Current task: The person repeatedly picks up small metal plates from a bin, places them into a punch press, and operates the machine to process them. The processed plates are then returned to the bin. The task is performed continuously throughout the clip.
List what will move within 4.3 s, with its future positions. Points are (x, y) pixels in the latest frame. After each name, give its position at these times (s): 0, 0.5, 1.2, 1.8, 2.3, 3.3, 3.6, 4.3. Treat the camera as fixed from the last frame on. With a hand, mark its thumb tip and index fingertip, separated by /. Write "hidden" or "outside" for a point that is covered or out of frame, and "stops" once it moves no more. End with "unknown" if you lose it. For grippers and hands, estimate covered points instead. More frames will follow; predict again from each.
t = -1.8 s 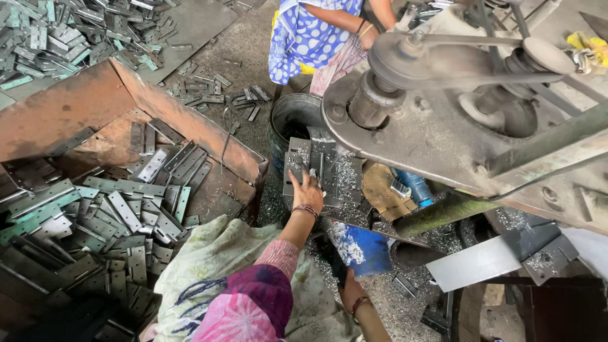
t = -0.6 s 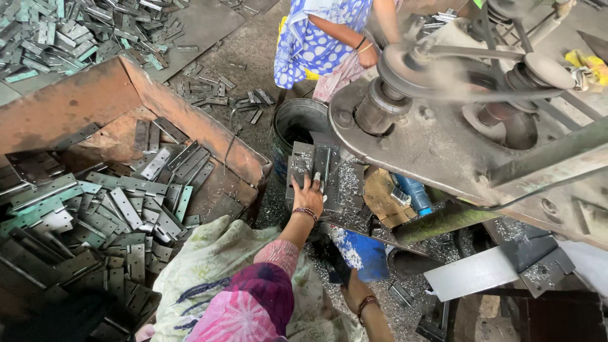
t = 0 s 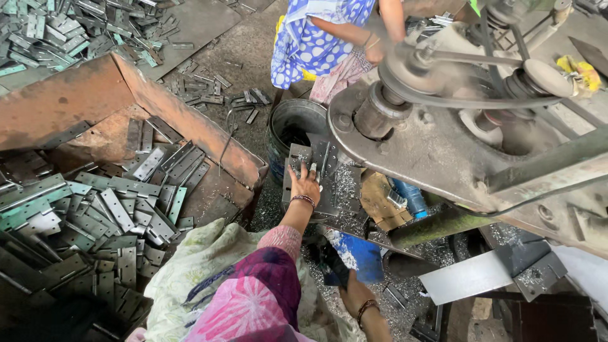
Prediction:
steel hinge plate: (325, 160) (326, 160) (323, 190) (326, 205) (330, 200) (324, 186) (321, 175) (325, 164)
left hand: (316, 186)/(313, 180) (316, 186)/(317, 172) (309, 216)/(310, 207) (305, 204)/(306, 197) (300, 192)/(299, 180) (312, 210)/(310, 202) (313, 200)/(311, 192) (317, 203)/(315, 195)
right hand: (342, 291)/(352, 277) (336, 291)/(347, 273) (342, 288)/(351, 275) (349, 245)/(357, 236) (345, 221)/(348, 213) (330, 290)/(341, 279) (333, 294)/(342, 286) (333, 290)/(343, 281)

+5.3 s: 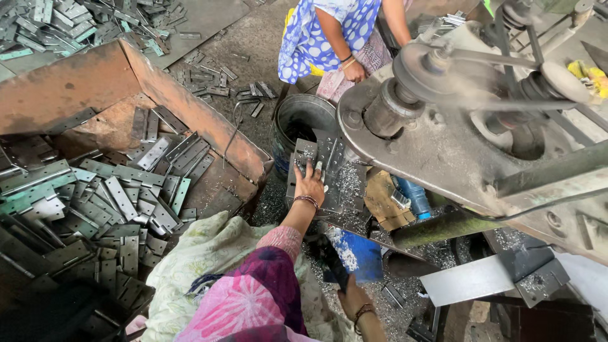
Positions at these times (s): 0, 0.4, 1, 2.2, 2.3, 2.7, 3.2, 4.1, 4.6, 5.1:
black-wrapped machine lever: (335, 264) (338, 266) (355, 258) (352, 265) (352, 266) (338, 264) (337, 254) (337, 257) (338, 257) (328, 262)
steel hinge plate: (121, 198) (121, 198) (121, 198) (155, 196) (164, 199) (188, 199) (330, 183) (337, 182) (333, 180) (327, 175)
left hand: (321, 188)/(319, 179) (308, 177)/(305, 164) (173, 210)/(168, 199) (196, 206)/(196, 202) (200, 211)/(198, 201) (196, 199)/(185, 194) (324, 219)/(327, 199) (318, 205)/(317, 198) (319, 204)/(316, 197) (323, 202)/(319, 192)
right hand: (338, 292)/(350, 277) (337, 289)/(351, 272) (353, 281)/(368, 259) (353, 280)/(370, 260) (351, 282)/(367, 262) (344, 290)/(358, 270) (345, 284)/(354, 271) (341, 284)/(352, 274) (344, 282)/(353, 272) (330, 281)/(344, 266)

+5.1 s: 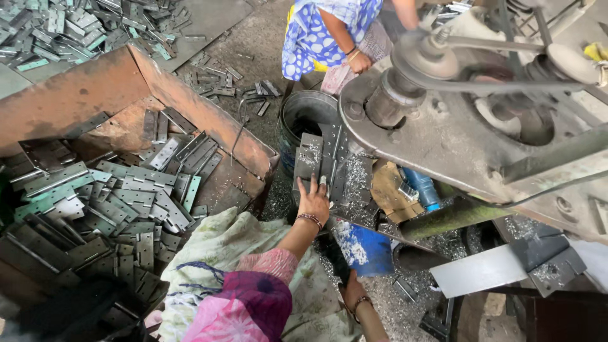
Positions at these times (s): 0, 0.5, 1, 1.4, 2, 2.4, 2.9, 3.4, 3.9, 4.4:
black-wrapped machine lever: (336, 260) (340, 269) (336, 267) (348, 259) (340, 263) (342, 253) (353, 264) (353, 264) (343, 249) (337, 258)
steel hinge plate: (332, 173) (338, 175) (335, 165) (337, 161) (336, 156) (328, 191) (338, 197) (345, 193) (334, 182) (332, 174)
left hand: (329, 201)/(325, 191) (328, 199)/(324, 189) (329, 194)/(326, 186) (328, 186)/(326, 177) (327, 180)/(326, 171) (320, 219)/(321, 208) (322, 209)/(322, 202) (314, 189)/(309, 172) (328, 206)/(324, 196) (327, 203)/(327, 192)
right hand: (339, 279)/(353, 265) (336, 288)/(353, 270) (339, 289)/(354, 273) (352, 285)/(362, 273) (344, 289)/(355, 275) (350, 279)/(360, 266) (362, 239)/(370, 229) (362, 213)/(365, 204) (347, 256)/(358, 238) (339, 286)/(352, 270)

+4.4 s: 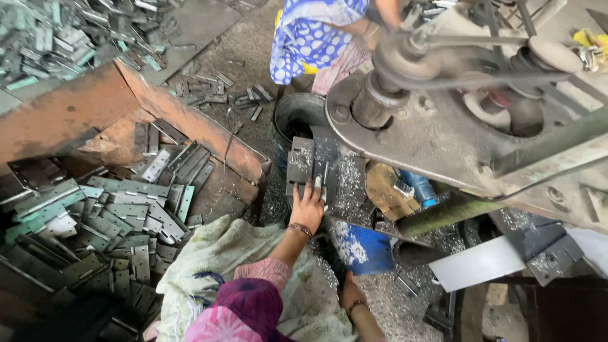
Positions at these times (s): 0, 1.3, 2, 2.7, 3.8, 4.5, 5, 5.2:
black-wrapped machine lever: (334, 262) (342, 262) (338, 266) (334, 271) (360, 252) (359, 257) (349, 261) (345, 261)
steel hinge plate: (326, 179) (324, 173) (324, 159) (327, 157) stops
steel hinge plate: hidden hidden hidden hidden (168, 237) (203, 220) (192, 190) (238, 162)
left hand: (321, 208)/(321, 196) (320, 207)/(318, 194) (316, 189)/(313, 185) (320, 187)/(319, 178) (173, 245)/(169, 238) (205, 229)/(207, 222) (195, 205)/(197, 195) (246, 175)/(243, 168)
right hand: (338, 290)/(350, 273) (351, 292)/(359, 277) (346, 293)/(354, 276) (341, 292)/(351, 272) (362, 276)/(374, 254) (364, 282)/(378, 258) (356, 287)/(366, 272) (352, 286)/(362, 270)

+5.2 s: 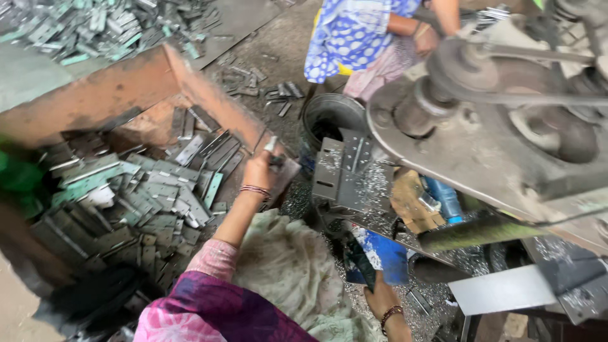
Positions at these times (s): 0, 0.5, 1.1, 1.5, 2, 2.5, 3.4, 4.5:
black-wrapped machine lever: (362, 262) (364, 260) (359, 260) (352, 265) (352, 268) (350, 269) (354, 268) (357, 258)
steel hinge plate: (266, 152) (347, 184) (351, 182) (351, 177) (353, 172) (355, 164) (355, 156) (349, 186)
left hand: (273, 165)/(270, 158) (339, 188)/(339, 176) (342, 206)/(339, 200) (343, 205)/(338, 201) (345, 199)/(341, 191) (348, 191)/(343, 186) (345, 181)/(345, 166) (335, 217)/(337, 207)
right hand: (367, 288)/(379, 274) (368, 287)/(377, 273) (363, 285)/(375, 274) (356, 289)/(369, 274) (348, 288)/(360, 277) (355, 293)/(369, 275) (359, 293)/(372, 277) (362, 285)/(373, 272)

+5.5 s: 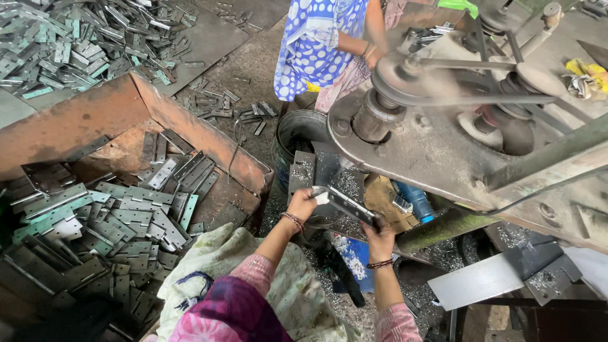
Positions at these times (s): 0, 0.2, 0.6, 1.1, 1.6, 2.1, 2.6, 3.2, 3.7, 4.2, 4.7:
black-wrapped machine lever: (344, 274) (344, 274) (332, 258) (331, 273) (331, 283) (334, 277) (341, 268) (343, 269) (343, 272) (365, 266) (367, 268)
steel hinge plate: (348, 206) (332, 205) (327, 194) (325, 187) (324, 187) (325, 174) (326, 173) (327, 167) (334, 162) stops
left hand: (321, 200)/(325, 195) (303, 197)/(304, 188) (318, 218)/(315, 210) (316, 215)/(313, 210) (318, 213)/(314, 205) (319, 205)/(315, 202) (319, 203)/(315, 201) (318, 197)/(316, 190) (314, 192)/(312, 176) (208, 231)/(205, 223) (200, 224)/(196, 224)
right hand: (362, 222)/(368, 212) (348, 227)/(353, 214) (337, 255)/(346, 234) (337, 296)/(347, 277) (334, 299)/(344, 287) (341, 299)/(352, 286) (347, 296)/(356, 284) (349, 297)/(359, 285) (344, 296)/(356, 282) (363, 288)/(376, 269) (365, 291)/(379, 271)

